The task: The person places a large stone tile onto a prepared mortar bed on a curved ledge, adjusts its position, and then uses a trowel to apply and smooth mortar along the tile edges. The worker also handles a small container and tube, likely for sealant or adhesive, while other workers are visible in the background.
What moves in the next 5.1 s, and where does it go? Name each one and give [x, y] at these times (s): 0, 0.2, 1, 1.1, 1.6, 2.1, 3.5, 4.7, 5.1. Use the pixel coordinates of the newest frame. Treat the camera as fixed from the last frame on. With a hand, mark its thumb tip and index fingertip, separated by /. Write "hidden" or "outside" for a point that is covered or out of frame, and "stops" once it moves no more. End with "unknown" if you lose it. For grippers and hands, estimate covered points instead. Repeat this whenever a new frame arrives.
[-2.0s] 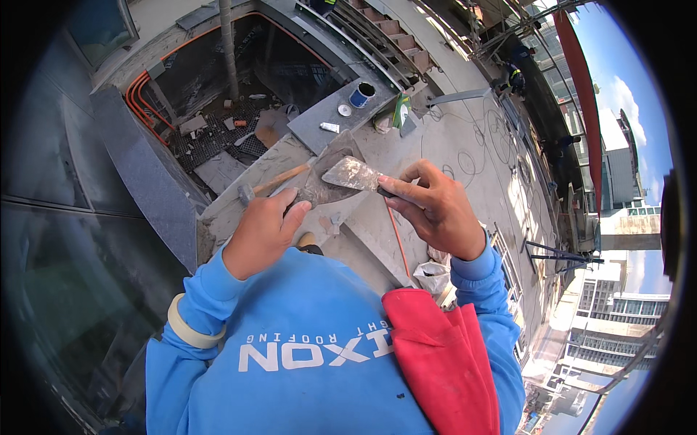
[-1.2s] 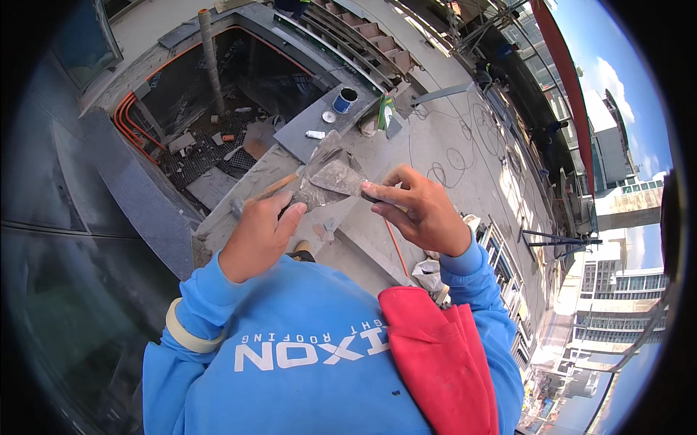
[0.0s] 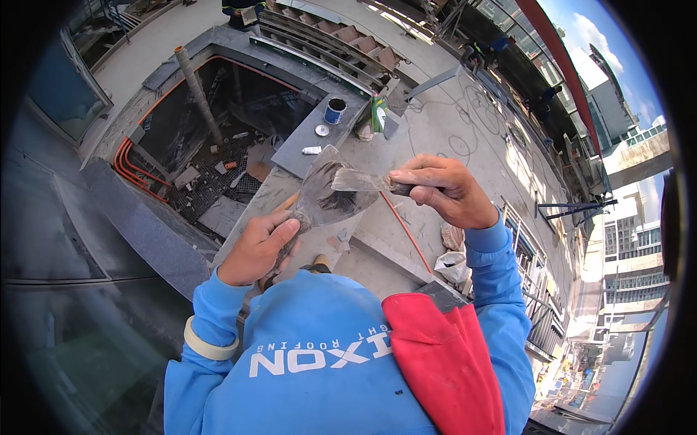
wide putty knife with grey paste: [322, 200] [343, 197] [290, 160] [291, 173] [244, 221] [199, 248] [217, 160] [193, 349] [186, 363]
narrow dark-handled putty knife: [365, 183] [389, 165] [350, 185] [336, 174] [272, 199] [221, 215] [273, 131] [175, 316] [170, 339]
left hand: [298, 221]/[299, 241] [305, 219]/[312, 239] [283, 203]/[286, 205] [285, 213]/[282, 210] [240, 251]/[238, 249] [200, 271]/[202, 277] [198, 195]/[226, 209] [209, 364]/[219, 362] [202, 379]/[210, 378]
right hand: [405, 199]/[388, 175] [417, 184]/[400, 162] [386, 200]/[351, 201] [368, 194]/[335, 199] [304, 237]/[284, 215] [256, 241]/[231, 222] [281, 128]/[259, 125] [173, 305]/[165, 305] [172, 324]/[161, 333]

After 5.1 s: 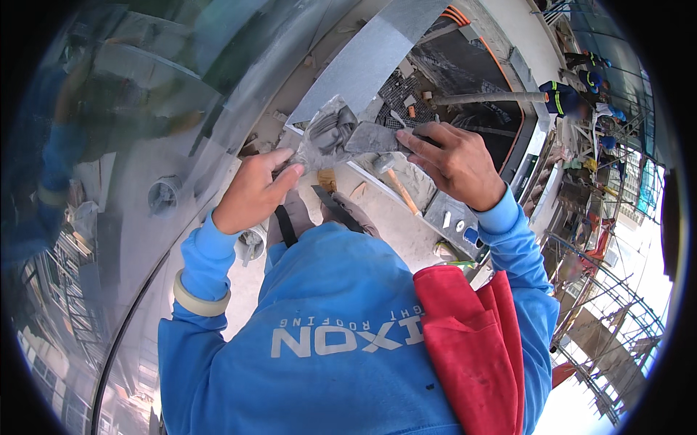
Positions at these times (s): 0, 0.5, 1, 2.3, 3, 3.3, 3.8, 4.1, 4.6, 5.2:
wide putty knife with grey paste: [321, 141] [281, 169] [286, 161] [283, 157] stops
narrow dark-handled putty knife: [381, 139] [342, 111] [300, 108] [305, 116] [302, 107] [302, 105] [296, 111] [301, 111] [299, 107] [298, 119]
left hand: [301, 171]/[291, 176] [286, 183]/[293, 183] [291, 170]/[299, 169] [290, 166]/[295, 165] stops
right hand: [414, 160]/[400, 133] [358, 111]/[349, 107] [307, 98]/[298, 100] [317, 111]/[304, 110] [307, 92]/[295, 101] [310, 93]/[298, 98] [309, 103]/[296, 107] [310, 98]/[297, 106] [305, 93]/[295, 101] [310, 111]/[297, 112]

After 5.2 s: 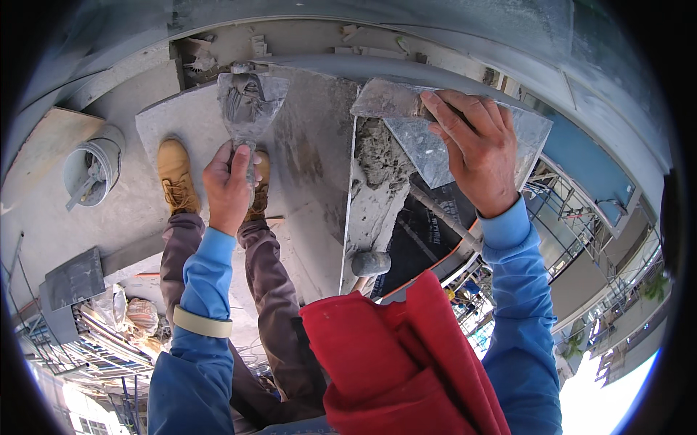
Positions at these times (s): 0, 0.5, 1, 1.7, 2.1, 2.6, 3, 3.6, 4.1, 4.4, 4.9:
wide putty knife with grey paste: [249, 112] [257, 115] [256, 114] [254, 113] [252, 114] [247, 110] [246, 112] [247, 111] [243, 108] stops
narrow dark-handled putty knife: [396, 102] [407, 84] [445, 100] [418, 95] [437, 87] [400, 76] [404, 73] [423, 81] [458, 102] [423, 126] [390, 125]
left hand: [244, 146]/[252, 143] [251, 147]/[259, 143] [249, 144]/[258, 145] [246, 142]/[255, 150] [247, 143]/[256, 151] [242, 141]/[251, 149] [241, 141]/[251, 151] [240, 141]/[250, 151] [239, 137]/[249, 148] [232, 136]/[242, 145] [233, 137]/[243, 147]
right hand: [438, 125]/[425, 96] [453, 88]/[424, 68] [484, 109]/[465, 87] [447, 109]/[434, 90] [463, 102]/[453, 85] [440, 77]/[419, 61] [433, 65]/[415, 59] [449, 77]/[437, 72] [473, 129]/[465, 118] [428, 155]/[427, 144] [387, 160]/[392, 148]

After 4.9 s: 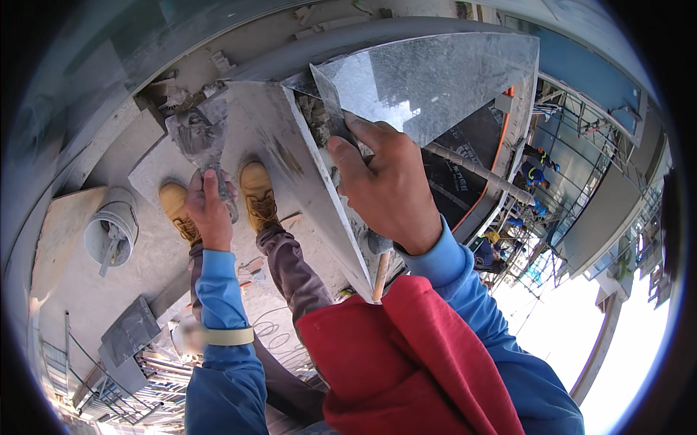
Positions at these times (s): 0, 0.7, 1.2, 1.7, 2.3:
narrow dark-handled putty knife: [332, 107] [360, 81] [351, 103] [387, 39] [362, 44]
right hand: [338, 145]/[347, 127] [371, 121]/[376, 92] [372, 145]/[366, 112] [422, 47]/[406, 29] [399, 49]/[385, 37]

